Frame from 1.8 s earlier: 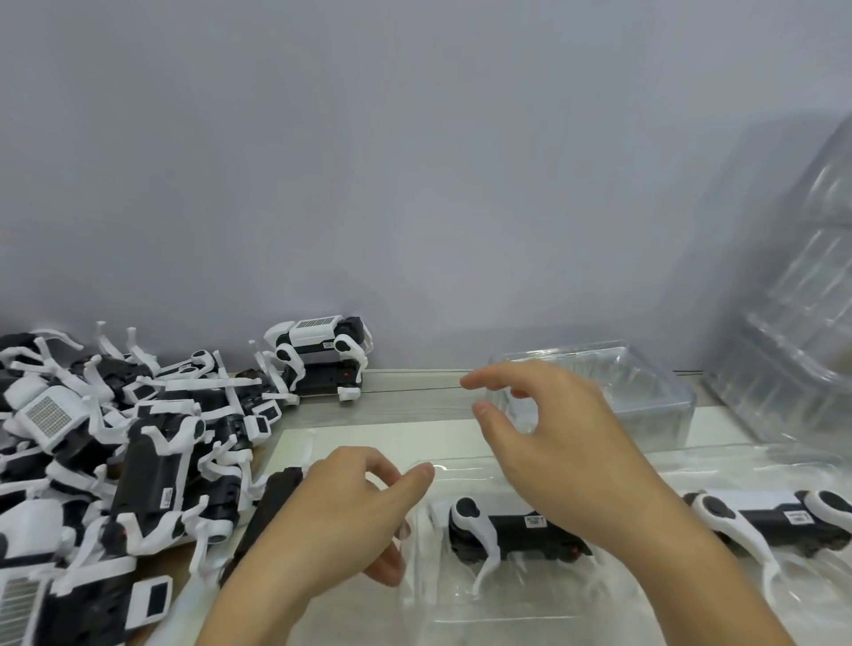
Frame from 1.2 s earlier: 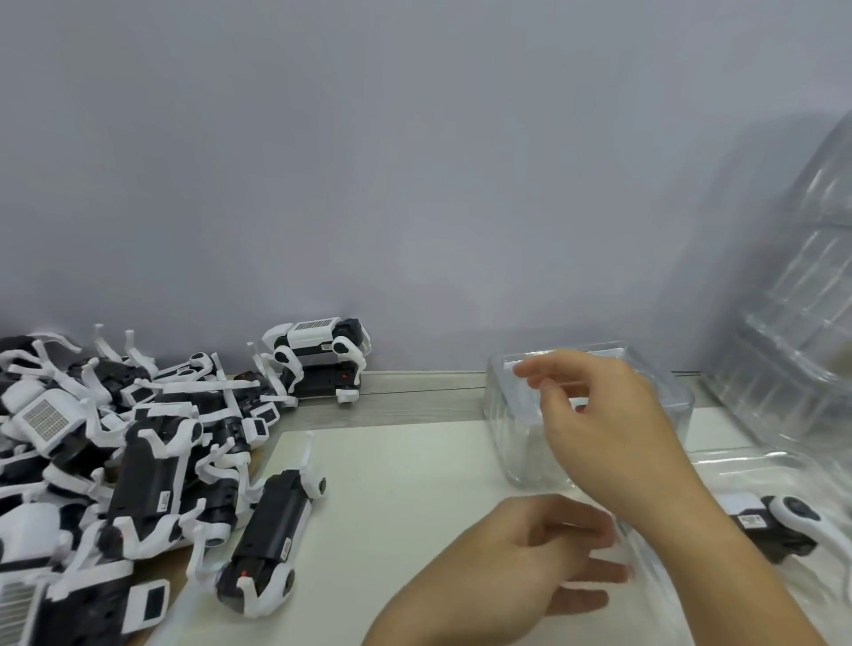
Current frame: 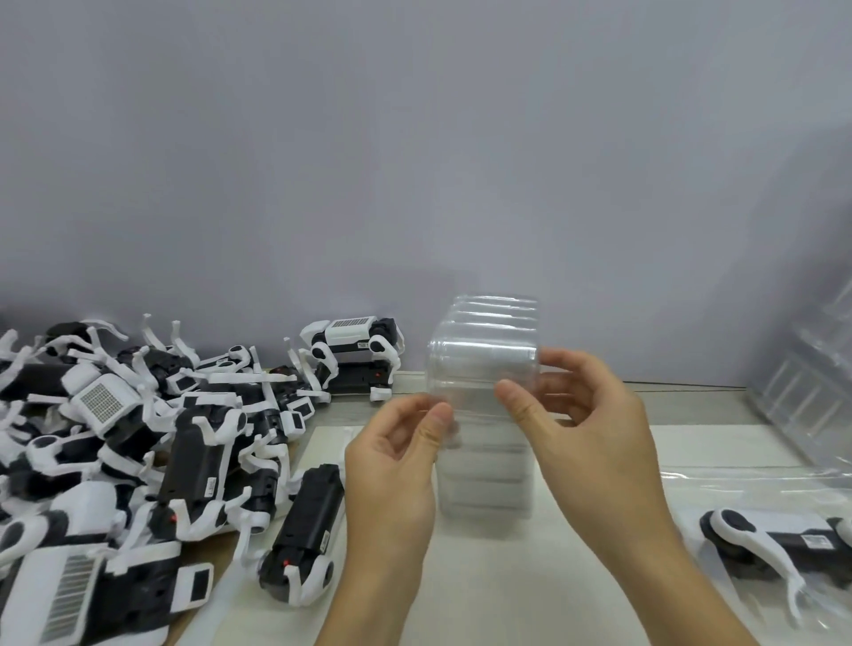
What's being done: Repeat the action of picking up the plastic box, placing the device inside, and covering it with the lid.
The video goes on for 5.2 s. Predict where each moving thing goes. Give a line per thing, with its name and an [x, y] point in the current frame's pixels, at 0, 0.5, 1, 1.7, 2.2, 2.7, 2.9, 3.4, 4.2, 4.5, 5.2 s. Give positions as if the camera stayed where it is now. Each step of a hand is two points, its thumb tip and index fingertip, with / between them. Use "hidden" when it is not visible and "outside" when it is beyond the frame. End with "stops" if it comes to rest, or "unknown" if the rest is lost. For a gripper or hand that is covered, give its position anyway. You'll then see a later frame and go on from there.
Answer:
stack of clear plastic trays: [485, 406] [488, 408] [488, 414] [476, 413] [460, 402] [399, 398] [409, 400] [484, 419] [690, 417] stops
single clear plastic tray: hidden hidden hidden hidden hidden [562, 375] [627, 350] [682, 339] [567, 311] [511, 434] [404, 538]
left hand: [449, 406]/[450, 397] [444, 410]/[461, 404] [445, 417]/[463, 411] [419, 406]/[444, 409] [405, 408]/[426, 399] [334, 418]/[345, 399] [343, 426]/[347, 406] [442, 457]/[397, 454] [412, 419]/[434, 413] [344, 410]/[387, 405] [284, 408]/[310, 452]
right hand: [496, 382]/[527, 361] [489, 412]/[493, 389] [498, 413]/[496, 389] [486, 415]/[492, 397] [488, 408]/[494, 389] [602, 355]/[595, 347] [699, 333]/[682, 321] [743, 324]/[734, 303] [655, 333]/[618, 310] [575, 375]/[540, 378] [467, 406]/[440, 435]

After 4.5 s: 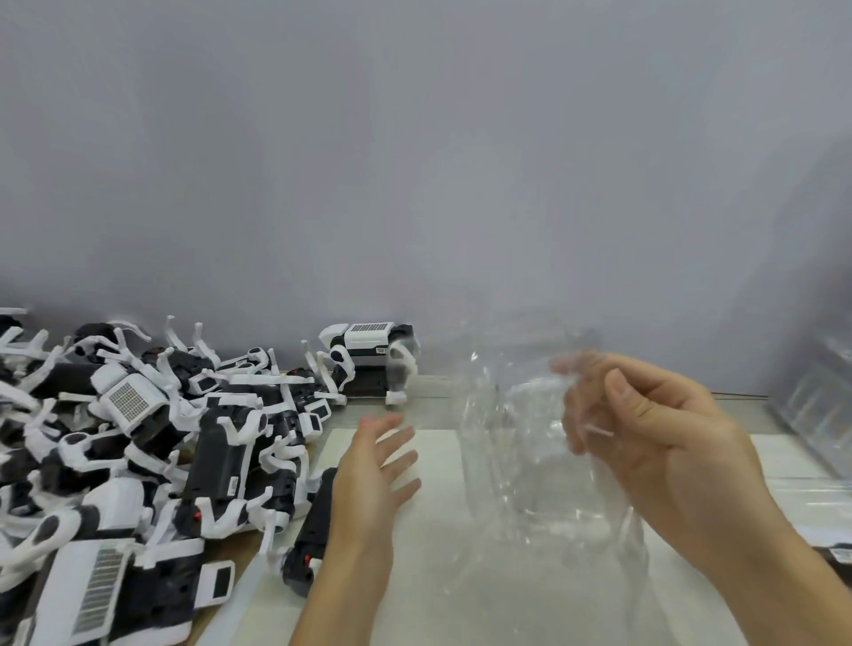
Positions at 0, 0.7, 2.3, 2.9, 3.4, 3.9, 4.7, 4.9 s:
single clear plastic tray: [532, 440] [422, 542] [504, 533] hidden hidden [517, 546] stops
black and white robot dog: [311, 533] [311, 533] [311, 533] [311, 533] hidden hidden [423, 364] [429, 365]
left hand: [362, 413]/[405, 408] [304, 410]/[330, 454] [430, 462]/[450, 429] unknown
right hand: [597, 382]/[562, 384] [489, 411]/[460, 439] [542, 446]/[542, 397] unknown

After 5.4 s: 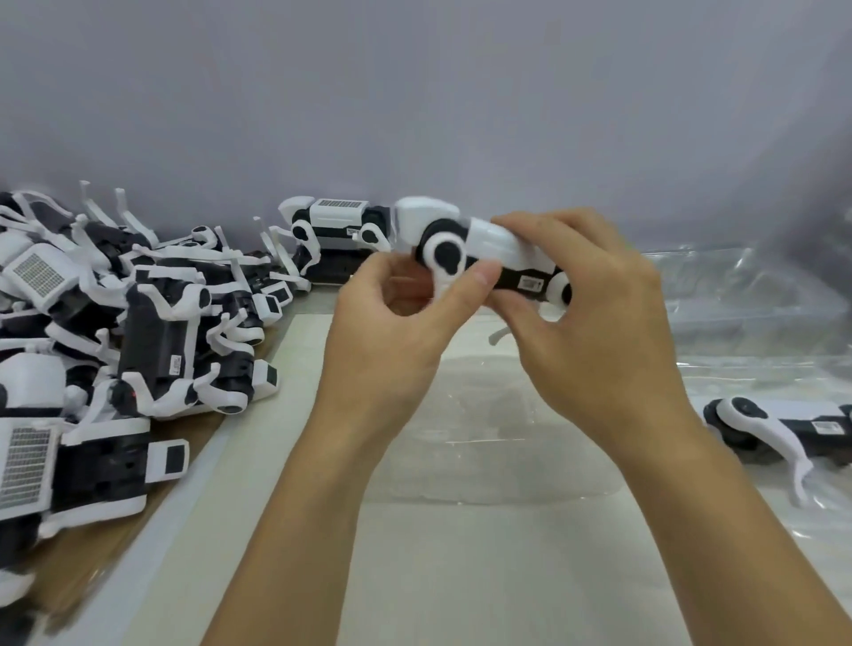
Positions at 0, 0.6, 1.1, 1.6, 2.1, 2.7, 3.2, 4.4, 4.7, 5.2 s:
black and white robot dog: [482, 253] [483, 346] [505, 324] [488, 354] [491, 358] [485, 365] [481, 373] stops
left hand: [488, 261]/[458, 267] [409, 339]/[441, 318] [399, 333]/[434, 317] [423, 310]/[445, 315] [435, 318]/[441, 313] [427, 341]/[431, 318] [430, 362]/[425, 320] [471, 406]/[464, 365] [461, 364]/[449, 365] [478, 365]/[475, 345]
right hand: [484, 278]/[499, 221] [494, 360]/[490, 349] [503, 344]/[494, 331] [494, 367]/[475, 344] [493, 367]/[480, 351] [484, 368]/[467, 338] [483, 372]/[468, 329] [486, 383]/[477, 335] stops

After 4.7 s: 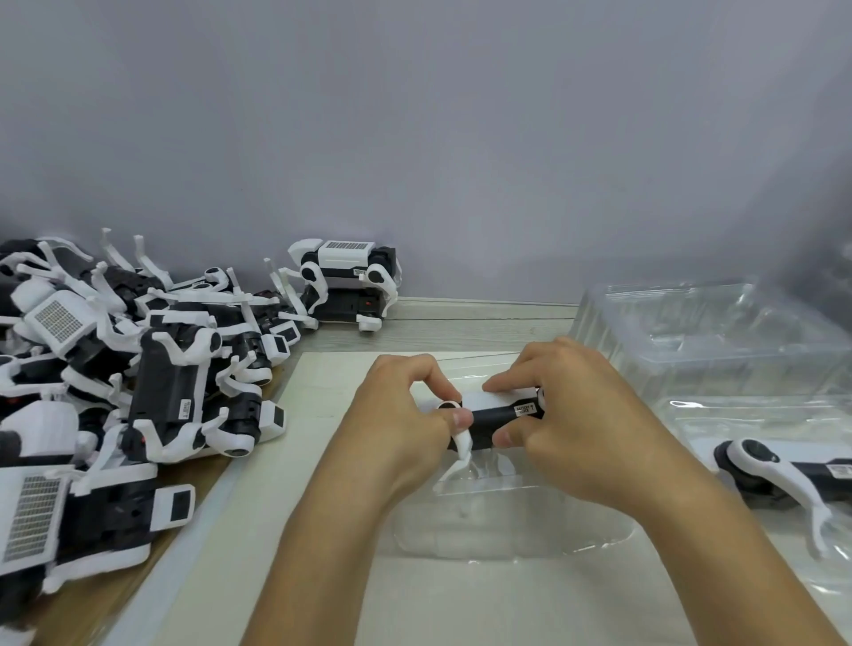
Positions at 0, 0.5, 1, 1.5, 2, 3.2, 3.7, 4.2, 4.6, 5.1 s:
single clear plastic tray: [506, 473] [506, 473] [506, 473] [506, 473] [506, 473] [507, 457] [502, 460] [502, 459] [506, 454] [465, 407]
black and white robot dog: [489, 417] [487, 412] [496, 411] [496, 412] [494, 412] [460, 417] [486, 416] [492, 416] [492, 413] [462, 380]
left hand: [466, 404]/[455, 406] [484, 405]/[480, 386] [473, 400]/[466, 386] [473, 399]/[469, 385] [475, 401]/[469, 385] [394, 370]/[433, 358] [392, 367]/[431, 355] [399, 368]/[431, 357] [417, 378]/[422, 357] [391, 354]/[399, 315]
right hand: [490, 425]/[477, 373] [489, 419]/[476, 372] [519, 384]/[547, 391] [528, 397]/[545, 395] [558, 438]/[569, 396] [424, 402]/[411, 397] [464, 401]/[443, 369] [521, 398]/[507, 394] [517, 381]/[504, 357] [497, 354]/[512, 283]

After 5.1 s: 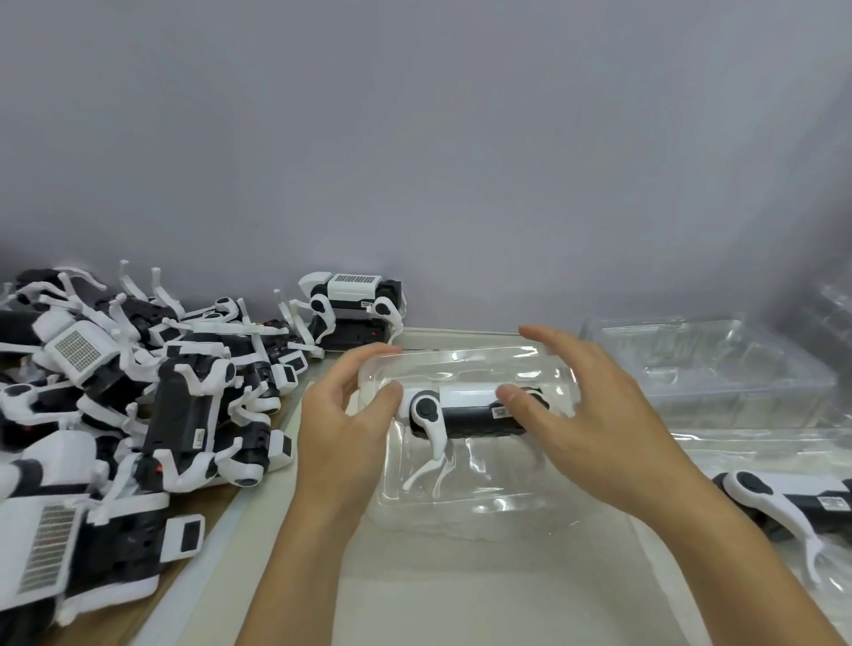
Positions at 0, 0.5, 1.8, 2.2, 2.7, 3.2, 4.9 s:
single clear plastic tray: [475, 440] [476, 454] [496, 477] [483, 450] [472, 384] [481, 367] [405, 347]
black and white robot dog: [469, 412] [472, 431] [496, 449] [480, 423] [471, 366] [476, 350] [405, 315]
left hand: [401, 387]/[409, 349] [447, 399]/[431, 369] [548, 533]/[500, 432] [531, 499]/[472, 415] [522, 451]/[480, 369] [520, 440]/[477, 370] unknown
right hand: [502, 387]/[515, 320] [488, 407]/[507, 345] [553, 355]/[519, 359] [536, 357]/[506, 359] [555, 333]/[546, 294] [563, 333]/[561, 282] [475, 351]/[493, 291]

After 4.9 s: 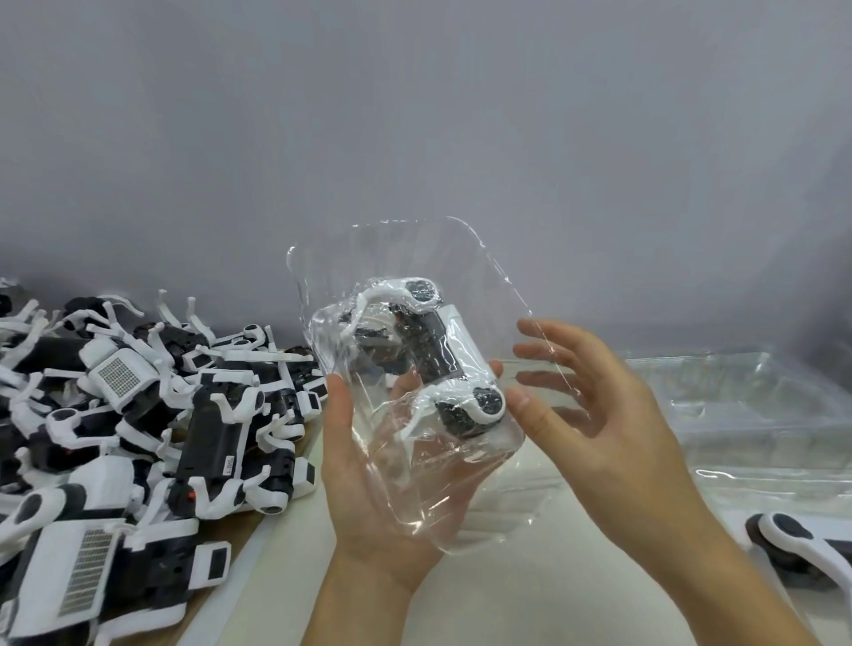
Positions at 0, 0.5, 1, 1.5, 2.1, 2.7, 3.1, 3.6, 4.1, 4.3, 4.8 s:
single clear plastic tray: [433, 384] [430, 380] [427, 377] [475, 445] [519, 529] [552, 548] [547, 548] [582, 556] [754, 575] [836, 569] outside
black and white robot dog: [433, 353] [439, 357] [445, 360] [471, 441] [519, 513] [549, 535] [543, 530] [574, 540] [731, 560] outside outside
right hand: [500, 388]/[517, 329] [486, 433]/[498, 333] [510, 418]/[513, 351] [645, 340]/[626, 313] [582, 364]/[570, 338] [516, 416]/[489, 413] [512, 430]/[484, 425] [521, 409]/[492, 402] [617, 393]/[590, 372] [643, 411]/[624, 372] [641, 423]/[646, 382]

